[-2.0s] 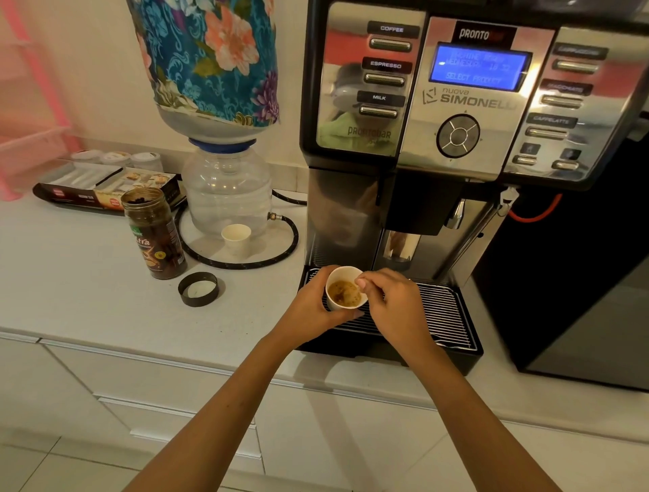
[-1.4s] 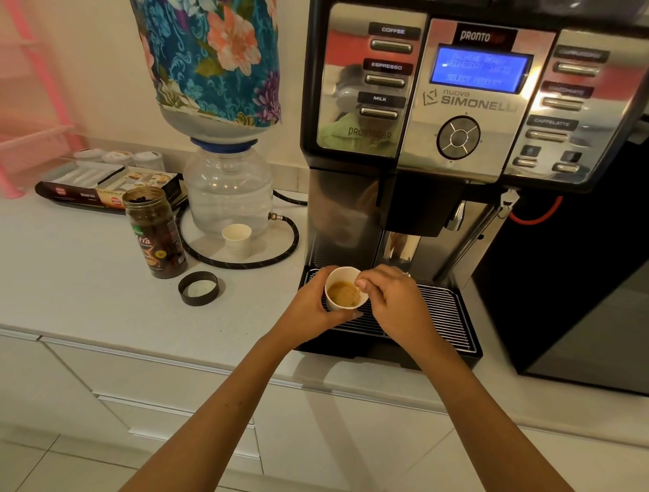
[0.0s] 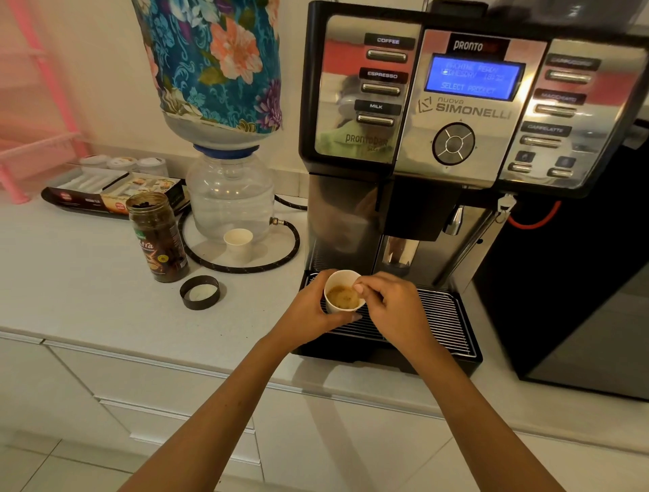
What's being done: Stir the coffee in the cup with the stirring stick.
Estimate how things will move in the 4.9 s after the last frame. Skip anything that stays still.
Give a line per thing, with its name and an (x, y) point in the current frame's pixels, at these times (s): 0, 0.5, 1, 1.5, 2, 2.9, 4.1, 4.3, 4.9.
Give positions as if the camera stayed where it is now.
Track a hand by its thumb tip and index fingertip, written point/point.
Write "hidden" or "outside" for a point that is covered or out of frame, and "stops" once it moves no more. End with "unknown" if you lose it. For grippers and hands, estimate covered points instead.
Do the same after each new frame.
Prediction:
white paper cup of coffee: (345, 292) (345, 293) (344, 292) (345, 290) (343, 292) (336, 288) (356, 300) stops
wooden stirring stick: (354, 292) (356, 289) (354, 287) (352, 290) (357, 294) (351, 279) (236, 228) (247, 240) hidden
left hand: (360, 313)/(348, 273) (362, 313)/(348, 272) (360, 312)/(348, 272) (363, 310)/(352, 271) (361, 310)/(346, 269) (341, 297)/(331, 263) (193, 300)/(182, 274) (200, 299)/(187, 268) (201, 294)/(186, 266)
right hand: (359, 284)/(356, 278) (364, 277)/(362, 271) (356, 280)/(354, 271) (357, 282)/(355, 275) (365, 284)/(364, 278) (368, 283)/(371, 273) (242, 222)/(239, 220) (249, 230)/(249, 231) (230, 231)/(250, 223)

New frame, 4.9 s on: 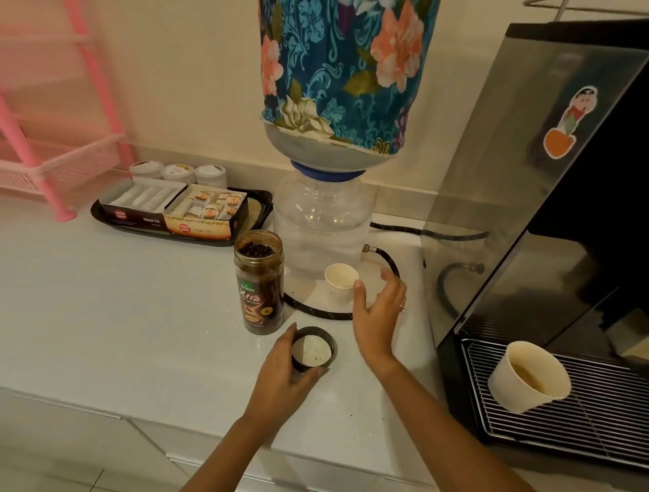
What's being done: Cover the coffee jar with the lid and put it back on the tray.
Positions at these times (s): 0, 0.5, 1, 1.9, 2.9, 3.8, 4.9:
dark brown jar lid: (312, 350) (320, 338) (329, 272) (258, 243) (245, 206) (204, 168) (226, 95)
glass instant coffee jar: (260, 284) (260, 284) (260, 284) (259, 287) (247, 260) (217, 237) (228, 136)
left hand: (328, 365)/(295, 322) (338, 348)/(305, 307) (324, 301)/(289, 269) (260, 255)/(261, 215) (210, 197)/(210, 149) (203, 173)/(205, 137) (206, 199)/(212, 179)
right hand: (357, 282)/(379, 270) (338, 326)/(324, 320) (353, 276)/(335, 267) (234, 290)/(289, 236) (213, 247)/(249, 216) (186, 221)/(211, 185) (203, 121)/(232, 105)

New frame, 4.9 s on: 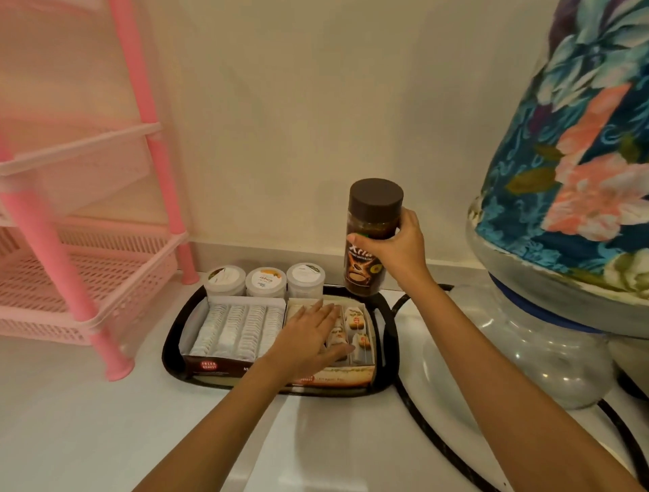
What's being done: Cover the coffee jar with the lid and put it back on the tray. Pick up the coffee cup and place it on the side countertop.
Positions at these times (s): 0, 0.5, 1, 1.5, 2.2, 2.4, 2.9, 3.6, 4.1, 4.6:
dark brown jar lid: (376, 197) (350, 228) (349, 241) stops
glass instant coffee jar: (369, 246) (345, 262) (345, 270) stops
left hand: (350, 341)/(339, 301) (345, 353)/(338, 314) (344, 355)/(339, 317) (345, 347)/(338, 312) (466, 430)/(472, 404) outside outside outside outside unknown
right hand: (350, 235)/(381, 208) (336, 257)/(359, 233) (336, 269)/(357, 245) (340, 283)/(370, 247) (519, 444)/(510, 431) outside outside outside outside outside

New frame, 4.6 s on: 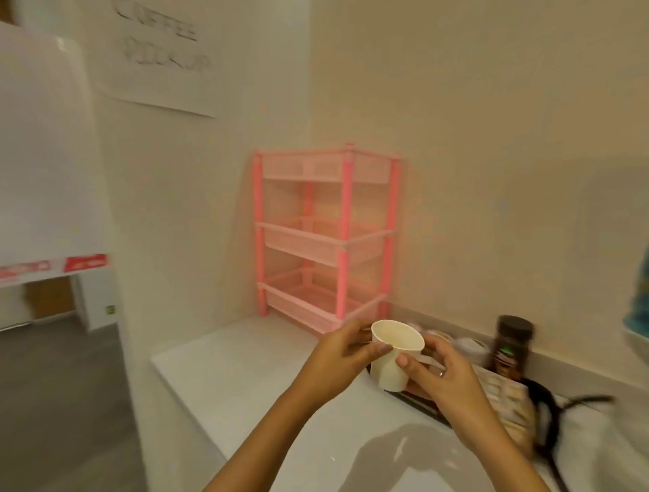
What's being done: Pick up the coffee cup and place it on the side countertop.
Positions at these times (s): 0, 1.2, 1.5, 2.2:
white paper cup of coffee: (394, 354) (218, 245) (219, 279) (216, 346)
left hand: (381, 339)/(379, 318) (209, 238)/(210, 234) (212, 276)/(210, 269) (211, 344)/(207, 336)
right hand: (393, 358)/(399, 334) (221, 240)/(223, 234) (221, 277)/(223, 268) (215, 343)/(218, 334)

